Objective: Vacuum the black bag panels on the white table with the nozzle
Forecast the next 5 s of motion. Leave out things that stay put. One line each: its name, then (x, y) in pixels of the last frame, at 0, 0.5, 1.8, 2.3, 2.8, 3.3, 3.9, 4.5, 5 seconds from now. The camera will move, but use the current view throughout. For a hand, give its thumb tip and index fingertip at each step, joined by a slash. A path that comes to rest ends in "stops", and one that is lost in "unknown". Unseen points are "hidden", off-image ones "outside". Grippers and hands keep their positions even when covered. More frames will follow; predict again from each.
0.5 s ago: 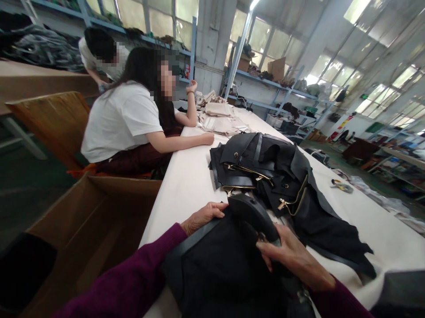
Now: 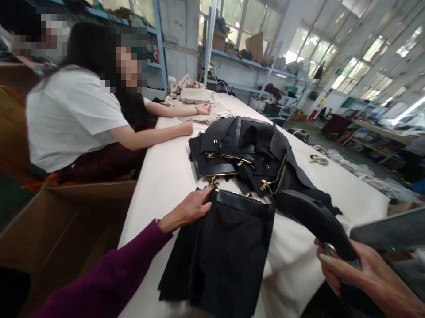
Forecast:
black curved vacuum nozzle: (319, 221) (304, 252) hidden hidden hidden (246, 216) (241, 209) (307, 212) (291, 245)
black bag panel with gold zipper: (224, 254) (232, 250) (225, 248) (231, 251) (228, 259) (226, 255) (225, 259) (176, 215) (201, 214)
left hand: (214, 205)/(220, 193) (256, 202)/(254, 204) (196, 180)/(192, 180) (204, 214)/(199, 209) (214, 219)/(217, 207) (211, 219)/(219, 207) (209, 219)/(218, 218) (170, 162)/(182, 165) (228, 253)/(235, 246)
right hand: (321, 253)/(339, 283) (307, 285)/(314, 293) unknown

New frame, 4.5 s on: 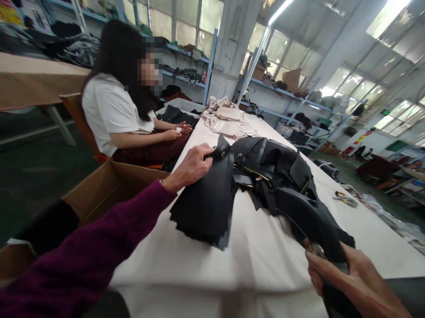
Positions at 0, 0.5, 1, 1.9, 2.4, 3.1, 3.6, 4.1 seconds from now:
black curved vacuum nozzle: (313, 225) (294, 254) (278, 279) (269, 271) (264, 246) (258, 217) (272, 209) (267, 200)
black bag panel with gold zipper: (207, 199) (216, 211) (214, 216) (213, 214) (216, 211) (213, 243) (222, 247) (220, 248)
left hand: (212, 161)/(219, 164) (235, 249)/(241, 247) (226, 266)/(236, 254) (224, 263)/(236, 252) (235, 245)/(231, 246) (227, 201)/(231, 204) (230, 206)/(237, 205) (231, 209)/(238, 210)

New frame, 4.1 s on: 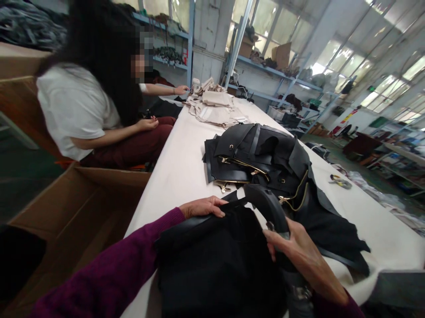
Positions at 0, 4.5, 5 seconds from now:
black bag panel with gold zipper: (216, 263) (202, 131) (202, 131)
black bag panel with gold zipper: (243, 146) (250, 148) (259, 158)
left hand: (226, 218)/(233, 216) (239, 155)/(231, 154) (228, 168)/(230, 174)

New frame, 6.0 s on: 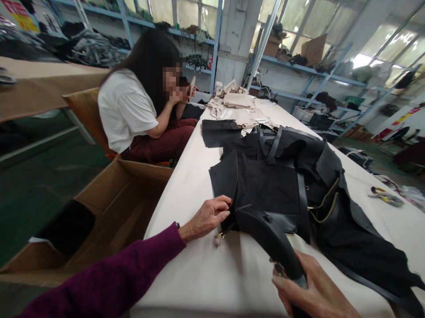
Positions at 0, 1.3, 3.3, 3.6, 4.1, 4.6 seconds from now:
black curved vacuum nozzle: (271, 238) (340, 247) (306, 293) (309, 256) (294, 273) (330, 275)
black bag panel with gold zipper: (260, 190) (262, 197) (229, 213) (228, 220) stops
left hand: (230, 212)/(226, 220) (238, 226)/(229, 232) (259, 217)/(251, 223) (257, 224)/(254, 230) (255, 225)/(250, 230) (258, 225)/(250, 231)
right hand: (272, 271)/(276, 276) (330, 268)/(340, 288) outside (304, 293)/(312, 304) (293, 308)/(300, 317) (325, 308)/outside

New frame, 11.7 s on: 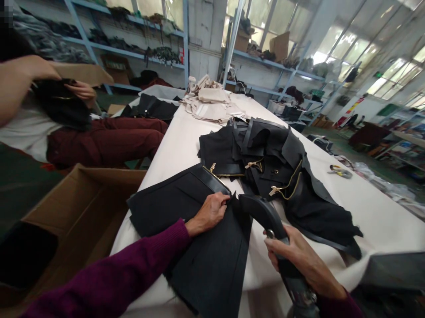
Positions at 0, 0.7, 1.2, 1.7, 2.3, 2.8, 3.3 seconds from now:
black curved vacuum nozzle: (267, 217) (269, 207) (286, 233) (310, 271) (259, 247) (269, 228) (249, 235)
black bag panel with gold zipper: (196, 228) (194, 221) (191, 217) (201, 234) (197, 227) (198, 230) (195, 230)
left hand: (225, 206)/(231, 200) (222, 223)/(229, 209) (213, 216)/(227, 199) (230, 247)/(238, 234) (229, 250)/(229, 252) stops
right hand: (265, 238)/(269, 244) (264, 227)/(271, 241) unknown

